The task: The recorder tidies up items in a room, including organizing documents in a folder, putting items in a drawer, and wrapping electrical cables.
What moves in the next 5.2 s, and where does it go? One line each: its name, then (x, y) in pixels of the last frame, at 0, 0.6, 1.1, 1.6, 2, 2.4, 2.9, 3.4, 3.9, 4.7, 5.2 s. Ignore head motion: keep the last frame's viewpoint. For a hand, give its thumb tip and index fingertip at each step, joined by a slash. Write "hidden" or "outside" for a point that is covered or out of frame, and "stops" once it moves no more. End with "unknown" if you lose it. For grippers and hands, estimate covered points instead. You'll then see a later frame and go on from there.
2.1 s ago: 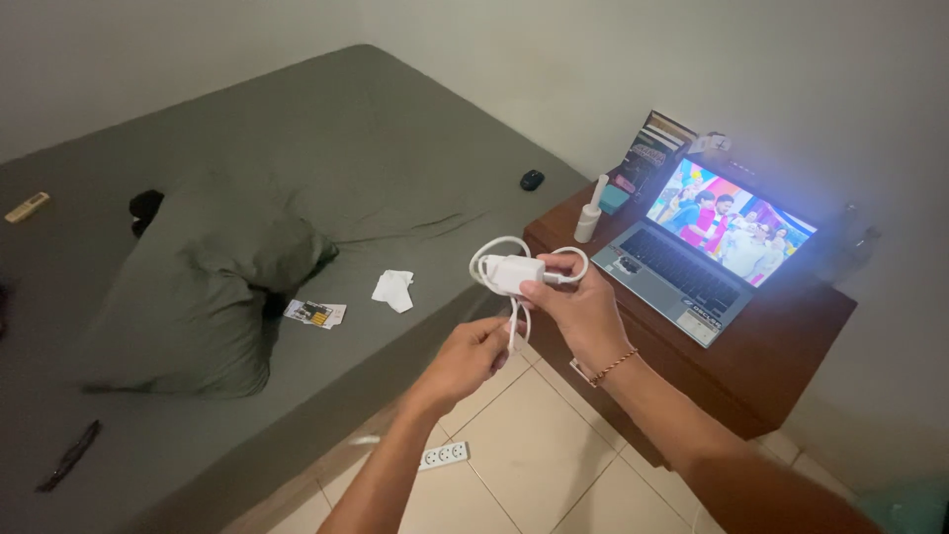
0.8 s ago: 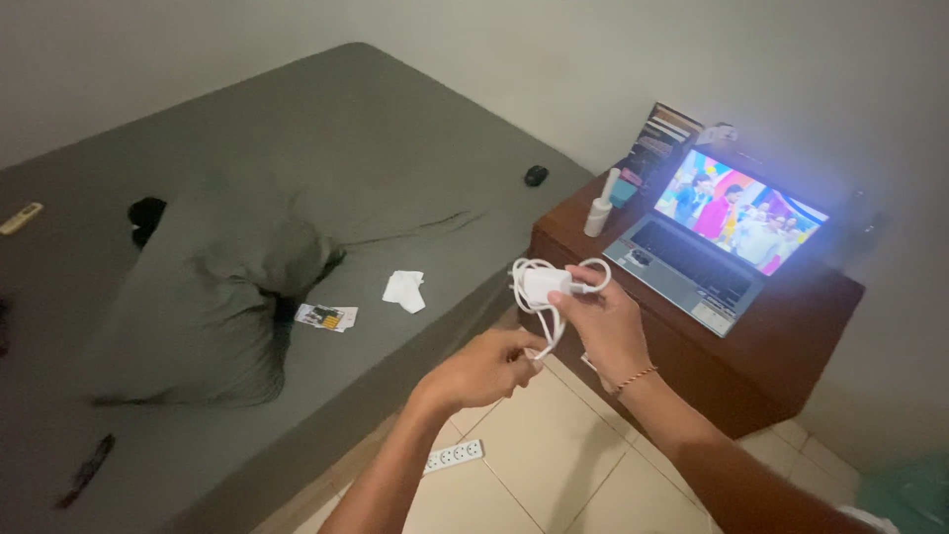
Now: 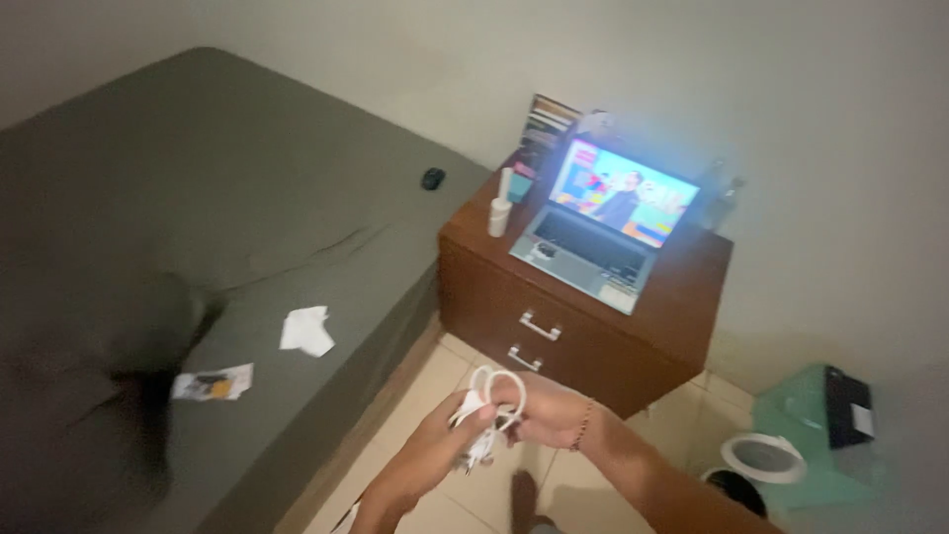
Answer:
white charger with cable: (479, 415) (537, 264) (532, 247) (500, 251) (486, 254) (509, 254) (530, 271) (538, 239) (538, 239) hidden hidden
wooden drawer with metal handle: (543, 320) (543, 320) (547, 317) (549, 335) (544, 347) (534, 328) (531, 343) (509, 360) (516, 343) (546, 332) (547, 334)
left hand: (489, 410)/(494, 403) (517, 295)/(527, 300) (515, 283)/(521, 290) (491, 302)/(497, 308) (487, 313)/(491, 318) (513, 312)/(514, 317) (525, 346)/(516, 348) (510, 385)/(512, 398) (537, 353)/(531, 364) (549, 291)/(552, 305) (551, 285)/(556, 292)
right hand: (485, 390)/(478, 398) (537, 305)/(528, 314) (532, 323)/(534, 327) (528, 352)/(542, 338) (514, 386)/(522, 375) (539, 330)/(528, 338) (533, 326)/(537, 334) (557, 384)/(555, 390) (553, 378)/(555, 387) (572, 333)/(572, 325) (578, 339)/(572, 330)

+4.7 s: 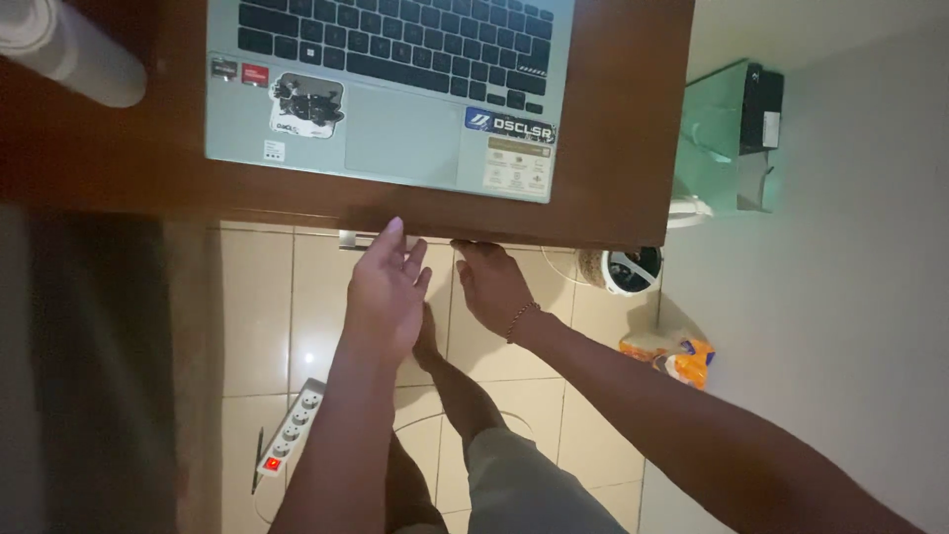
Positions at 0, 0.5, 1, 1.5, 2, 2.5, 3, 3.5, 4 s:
wooden drawer with metal handle: (408, 233) (409, 232) (364, 228) (364, 228) (364, 228) hidden hidden hidden hidden
white rice cooker: (629, 267) (629, 267) (629, 267) (629, 267) (629, 267) (629, 267) (616, 277) (618, 275) (608, 268)
white rice paddle: (633, 267) (633, 267) (633, 267) (633, 267) (633, 267) (633, 267) (593, 282) (599, 284) (621, 315)
left hand: (392, 229)/(407, 226) (393, 224)/(407, 212) (423, 294)/(425, 274) (498, 356)/(500, 350) (659, 358)/(653, 357) (668, 255)/(654, 257) (674, 227)/(653, 211) (657, 235)/(636, 230) (638, 270)/(608, 255)
right hand: (464, 266)/(456, 244) (475, 261)/(458, 242) (459, 284)/(450, 266) (524, 341)/(517, 327) (682, 356)/(669, 360) (655, 302)/(652, 298) (603, 310)/(604, 302) (595, 316)/(597, 316) (608, 346)/(608, 352)

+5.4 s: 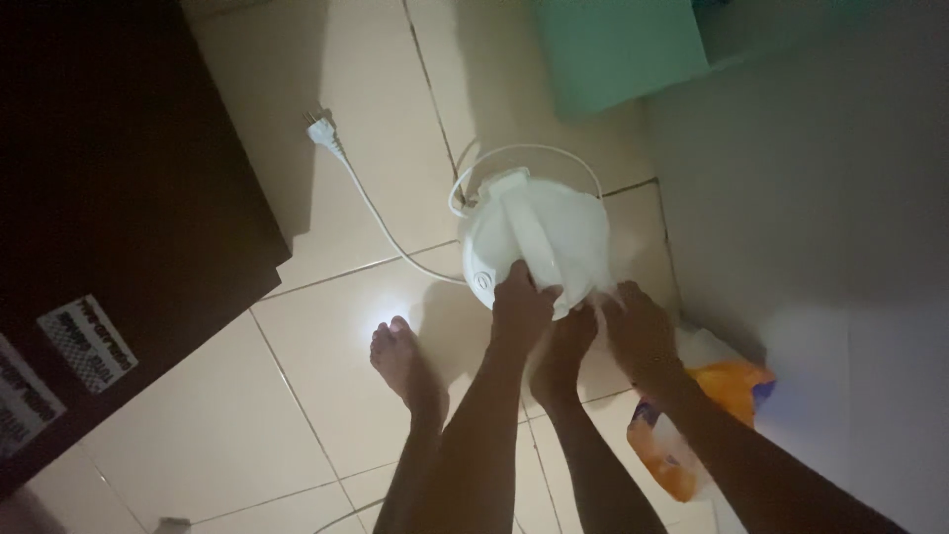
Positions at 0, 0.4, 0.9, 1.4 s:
left hand: (560, 287)/(537, 276) (495, 277)/(490, 278) (464, 271)/(467, 284) (436, 271)/(421, 280)
right hand: (608, 306)/(613, 296) (622, 270)/(619, 265) (578, 264)/(587, 247) (526, 264)/(556, 244)

